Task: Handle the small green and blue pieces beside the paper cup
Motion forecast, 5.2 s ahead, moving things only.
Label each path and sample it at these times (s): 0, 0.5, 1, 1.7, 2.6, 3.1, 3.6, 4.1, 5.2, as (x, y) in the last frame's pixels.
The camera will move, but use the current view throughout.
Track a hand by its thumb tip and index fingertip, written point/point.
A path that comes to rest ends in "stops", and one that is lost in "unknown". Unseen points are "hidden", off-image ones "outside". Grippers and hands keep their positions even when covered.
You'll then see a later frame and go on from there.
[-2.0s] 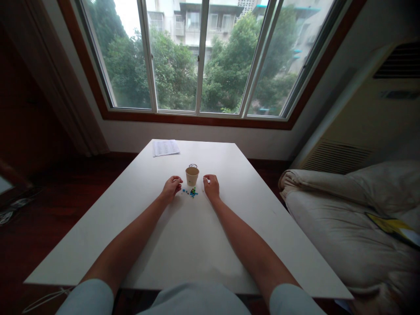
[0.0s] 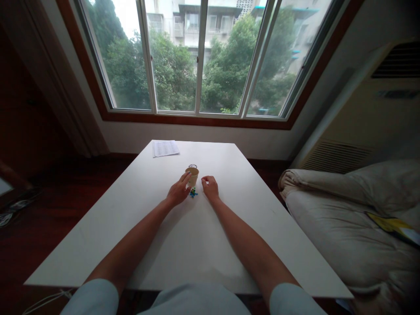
left hand: (190, 188)/(193, 175) (187, 187)/(192, 176) (182, 188)/(185, 186) (182, 189)/(183, 186) (182, 189)/(184, 187) (183, 190)/(184, 188) (187, 194)/(190, 191) (188, 194)/(190, 193) (187, 193)/(188, 194)
right hand: (204, 180)/(202, 180) (202, 181)/(201, 183) (191, 193)/(192, 190) (191, 195)/(189, 193) (193, 191)/(191, 192) (191, 193)/(193, 189) (193, 192)/(194, 189) (194, 192)/(194, 190) (195, 185)/(196, 185)

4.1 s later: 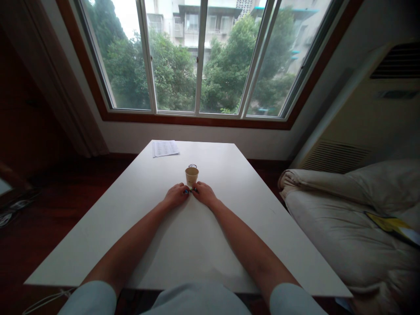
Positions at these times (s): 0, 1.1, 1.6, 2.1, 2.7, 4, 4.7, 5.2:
left hand: (187, 194)/(190, 192) (187, 193)/(188, 194) (186, 193)/(188, 194) (186, 193)/(188, 194) (184, 175)/(184, 176) (185, 186)/(186, 187) (186, 192)/(188, 188) (184, 192)/(187, 191)
right hand: (193, 191)/(194, 190) (195, 184)/(195, 184) (199, 176)/(199, 176) (202, 173)/(201, 174) (203, 181)/(202, 182) (202, 188)/(199, 189) (202, 193)/(199, 191) (202, 192)/(199, 193)

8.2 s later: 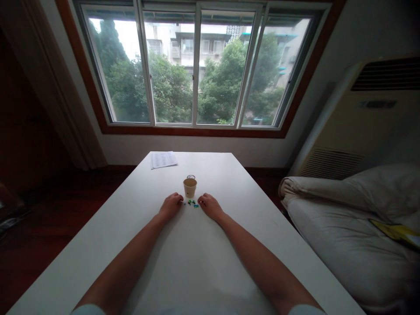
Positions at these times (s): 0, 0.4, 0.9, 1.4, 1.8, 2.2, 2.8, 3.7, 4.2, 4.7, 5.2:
left hand: (180, 202)/(183, 202) (176, 201)/(181, 198) (180, 203)/(184, 201) (184, 204)/(185, 204) (184, 204)/(186, 205) (184, 204)/(187, 205) (184, 203)/(186, 205) (188, 185)/(190, 185) (185, 183)/(187, 182) (175, 208)/(178, 205) (176, 205)/(179, 205)

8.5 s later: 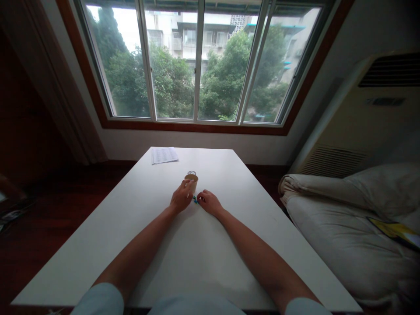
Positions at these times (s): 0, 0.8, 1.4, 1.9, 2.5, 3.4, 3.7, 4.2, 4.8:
left hand: (191, 192)/(195, 181) (189, 190)/(192, 182) (194, 194)/(196, 195) (195, 199)/(195, 200) (198, 203)/(199, 201) (198, 203)/(202, 199) (197, 202)/(200, 201) stops
right hand: (200, 200)/(198, 200) (196, 204)/(194, 201) (200, 201)/(197, 200) (207, 193)/(204, 193) stops

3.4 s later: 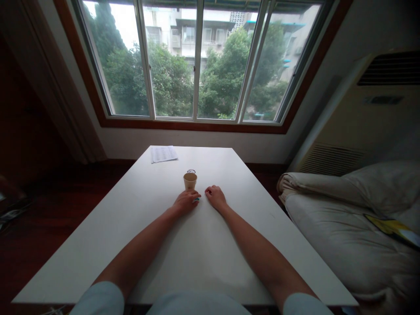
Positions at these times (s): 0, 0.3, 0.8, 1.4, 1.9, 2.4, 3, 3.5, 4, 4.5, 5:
left hand: (198, 202)/(202, 198) (197, 201)/(200, 200) (197, 201)/(201, 201) (196, 201)/(198, 201) (194, 198)/(196, 199) (193, 196)/(193, 195) (192, 192)/(195, 193) (191, 190)/(194, 192) (189, 190)/(195, 186) (190, 189)/(194, 180) (192, 191)/(195, 179)
right hand: (208, 192)/(206, 193) (207, 192)/(206, 193) (206, 193)/(205, 194) (206, 193)/(205, 194) (206, 193)/(205, 194) (203, 194)/(202, 195) (202, 196)/(200, 196) (202, 196)/(200, 197) (197, 202)/(195, 196) (197, 201)/(196, 200) (200, 199)/(199, 199)

